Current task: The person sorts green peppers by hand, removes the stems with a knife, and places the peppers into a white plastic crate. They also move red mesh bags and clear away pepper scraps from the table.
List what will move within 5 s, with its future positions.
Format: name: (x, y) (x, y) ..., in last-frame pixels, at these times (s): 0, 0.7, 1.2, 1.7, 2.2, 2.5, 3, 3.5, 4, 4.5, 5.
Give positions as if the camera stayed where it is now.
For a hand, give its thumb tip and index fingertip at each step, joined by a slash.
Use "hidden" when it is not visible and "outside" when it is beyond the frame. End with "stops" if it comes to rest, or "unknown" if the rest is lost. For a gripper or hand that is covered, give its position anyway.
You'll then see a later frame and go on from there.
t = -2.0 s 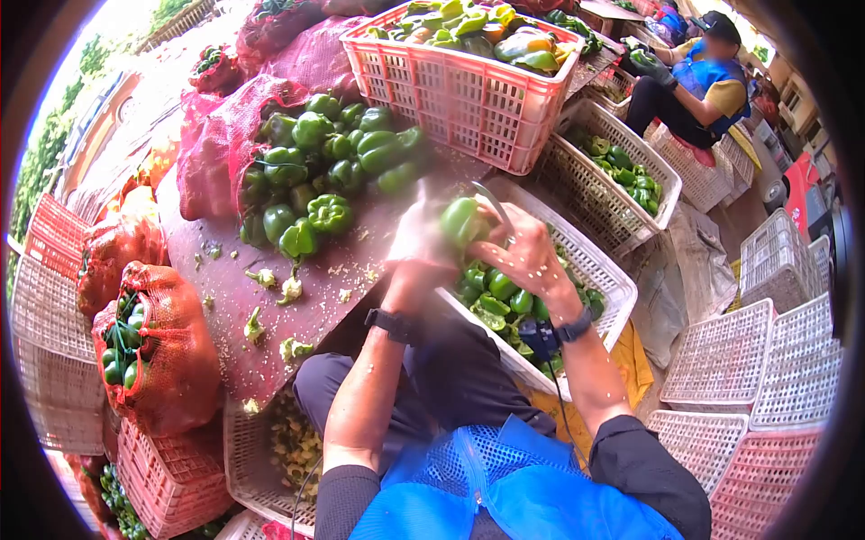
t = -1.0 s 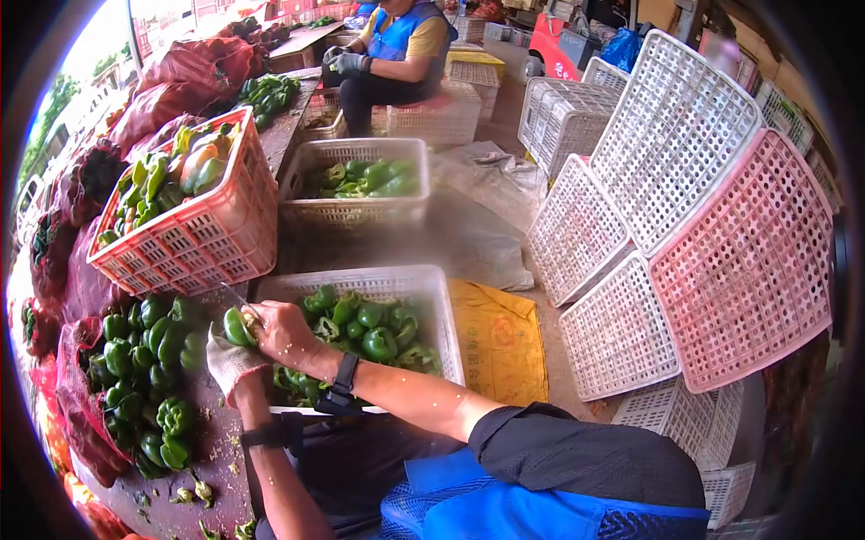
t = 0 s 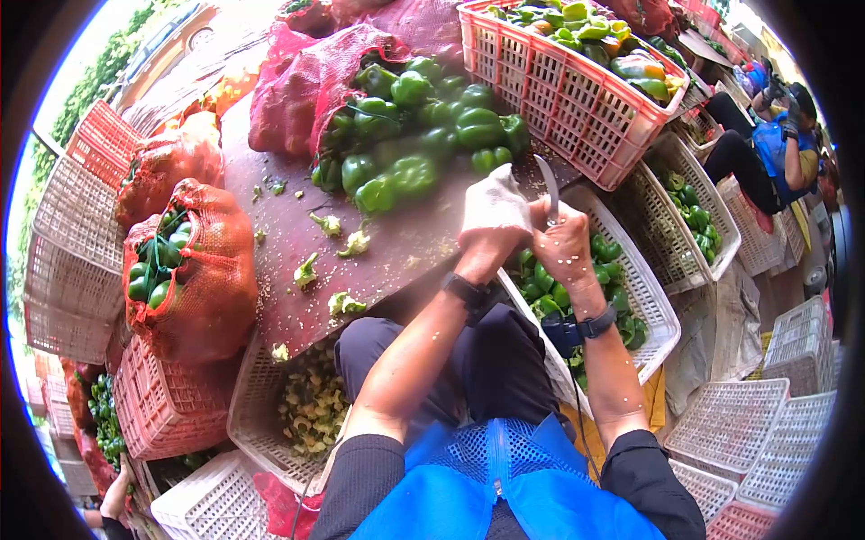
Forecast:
small curved knife: (549, 186) (538, 164) (531, 150) (573, 192) (587, 216) (595, 231) (591, 224) (586, 217) (669, 238) (657, 233) (647, 229)
green bell pepper: (491, 161) (491, 161) (500, 161) (543, 193) (531, 217) (522, 209) (543, 221) (570, 241) (567, 227) (596, 257) (615, 229)
left hand: (527, 197)/(515, 185) (326, 207)/(324, 210) (399, 180)/(406, 159) (547, 217)/(551, 195) (524, 200)/(532, 189) (515, 176)/(527, 177) (514, 190)/(518, 168) (567, 237)/(571, 219) (540, 182)/(550, 183) (603, 249)/(597, 245) (593, 263)/(590, 248)
right hand: (517, 223)/(525, 210) (512, 189)/(515, 155) (508, 168)/(508, 170) (558, 206)/(547, 230) (580, 229)/(560, 274) (594, 249)/(574, 235) (553, 263)/(588, 201) (567, 276)/(595, 232) (623, 277)/(630, 252) (601, 273)/(613, 238) (629, 246)/(634, 229)

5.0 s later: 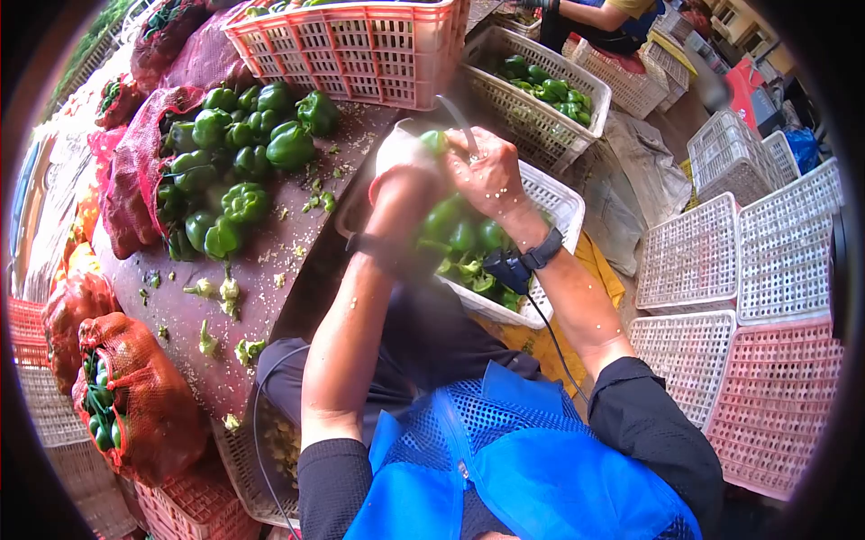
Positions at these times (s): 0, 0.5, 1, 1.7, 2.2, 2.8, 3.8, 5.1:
small curved knife: (459, 124) (504, 134) (550, 124) (521, 168) (506, 191) (425, 181) (372, 150) (412, 123)
green bell pepper: (434, 143) (471, 147) (492, 187) hidden hidden hidden hidden hidden
wrinkled green bell pepper: (245, 204) (245, 204) (245, 204) (245, 204) (245, 204) (240, 189) (330, 157) (358, 155)
left hand: (433, 187)/(424, 175) (471, 176)/(464, 166) (480, 193)/(475, 172) (217, 227)/(211, 214) (186, 266)/(187, 258) (256, 179)/(253, 175) (296, 146)/(300, 134) (319, 140)/(324, 128)
right hand: (448, 151)/(445, 133) (484, 157)/(484, 140) (515, 149)/(522, 137) (466, 210)/(449, 189) (506, 219)/(507, 194) (418, 212)/(417, 193) (330, 210)/(350, 127) (380, 176)/(396, 110)

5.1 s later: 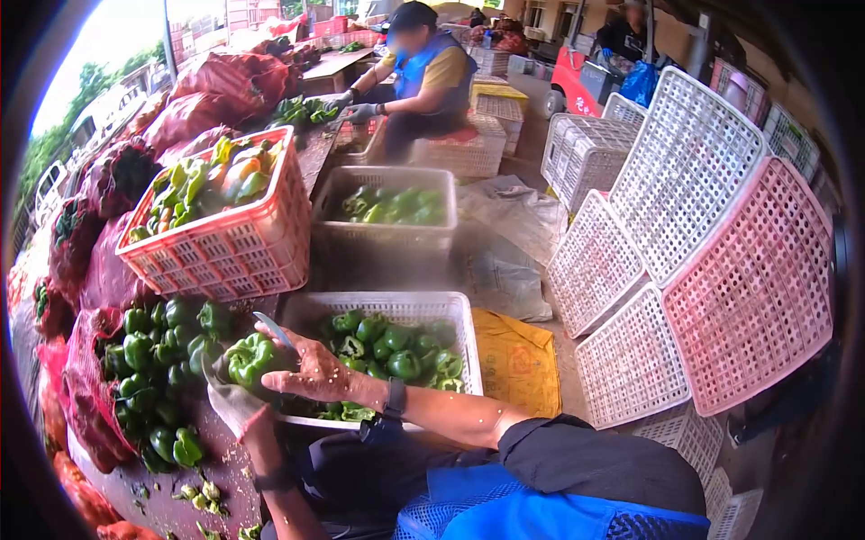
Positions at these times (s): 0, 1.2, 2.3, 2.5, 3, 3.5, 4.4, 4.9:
small curved knife: (274, 331) (340, 281) (312, 310) (308, 315) (365, 270) (319, 323) (303, 346) (371, 345)
wrinkled green bell pepper: (254, 362) (338, 311) (316, 335) (317, 331) (349, 328) hidden hidden hidden
left hand: (221, 361)/(221, 346) (301, 344)/(292, 329) (304, 325)/(310, 319) (308, 329)/(313, 322) (341, 329)/(337, 315) (338, 337)/(335, 336) (280, 336)/(285, 341) (174, 461)/(170, 456)
right hand: (268, 384)/(261, 322) (344, 285)/(321, 300) (324, 346)/(309, 322) (331, 337)/(321, 317) (362, 301)/(359, 279) (341, 359)/(332, 338) (305, 373)/(296, 361) (387, 367)/(379, 353)

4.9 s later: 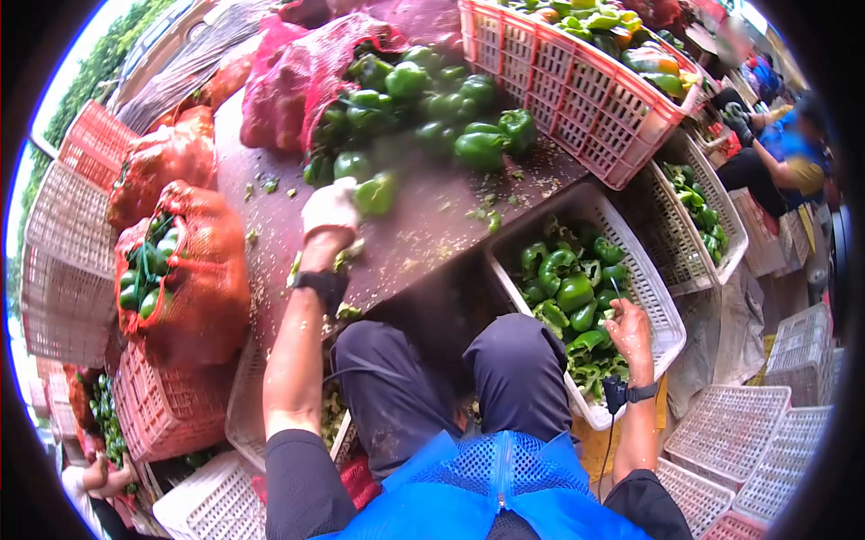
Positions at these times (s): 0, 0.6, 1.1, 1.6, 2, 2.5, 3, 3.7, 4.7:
small curved knife: (618, 294) (603, 317) (584, 194) (620, 207) (650, 219) (661, 229) (664, 224) (714, 304) hidden
large green bell pepper: (481, 146) (483, 137) (517, 163) (541, 171) (578, 226) (607, 235) (598, 238) (637, 257) (617, 268)
left hand: (352, 195)/(351, 187) (512, 144)/(497, 128) (539, 191)/(514, 134) (507, 140)/(530, 152) (550, 166)/(559, 165) (610, 220)/(612, 202) (585, 231)/(580, 229) (644, 248)/(638, 238) (591, 247)/(591, 252)
right hand: (608, 322)/(615, 306) (588, 332)/(578, 338) (584, 216)/(561, 244) (587, 287)/(571, 299) (614, 270)/(630, 217) (621, 286)/(642, 238) (627, 288)/(638, 249) (662, 309)/(678, 289) (653, 291)/(656, 260)

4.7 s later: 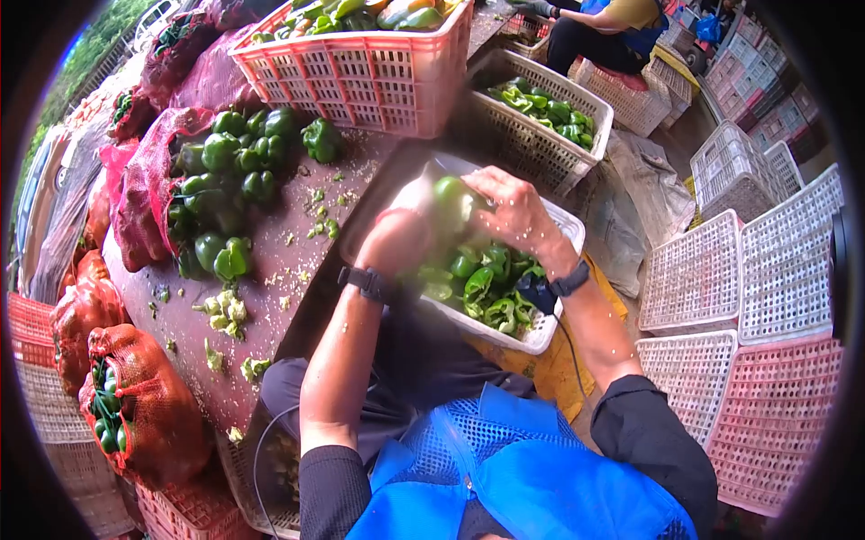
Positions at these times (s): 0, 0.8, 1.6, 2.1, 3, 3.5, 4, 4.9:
small curved knife: hidden (507, 162) (328, 193) (238, 221) (346, 170) (430, 141) (510, 146) (482, 157)
light green bell pepper: (232, 259) (232, 259) (230, 267) (249, 255) (325, 191) (402, 189) (463, 204) (468, 229)
left hand: (425, 201)/(431, 205) (455, 165)/(457, 176) (193, 308)/(196, 309) (230, 270)/(222, 242) (311, 188)/(294, 171) (407, 178)/(394, 154) (453, 194)/(437, 162) (458, 208)/(458, 198)
right hand: (480, 208)/(465, 178) (499, 202)/(491, 176) (245, 278)/(219, 245) (244, 250)/(255, 250) (386, 234)/(402, 252) (411, 178)/(405, 170) (482, 173)/(466, 169) (485, 227)/(473, 193)

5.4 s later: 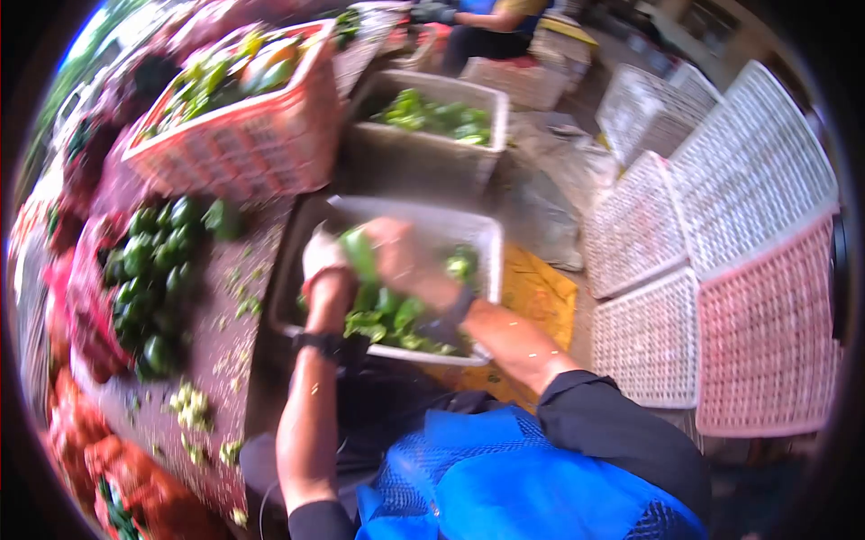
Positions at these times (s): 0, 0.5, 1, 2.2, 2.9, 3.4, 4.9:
small curved knife: (346, 209) (374, 192) (405, 207) (397, 207) (278, 211) (209, 218) (248, 256)
light green bell pepper: (358, 254) (369, 250) (385, 241) hidden hidden hidden hidden
small green bell pepper: (223, 219) (223, 219) (223, 219) (223, 219) (223, 219) (206, 244) (241, 289)
left hand: (323, 229)/(337, 242) (361, 245)/(357, 238) (366, 247)/(353, 233) (289, 239)/(306, 241) (156, 399)/(155, 394) (169, 311)/(159, 291) (202, 299)/(202, 279)
right hand: (371, 243)/(361, 237) (379, 230)/(383, 217) (385, 252)/(383, 237) (377, 254)/(375, 238) (232, 241)/(236, 198) (206, 253)/(207, 235) (240, 314)/(234, 267)

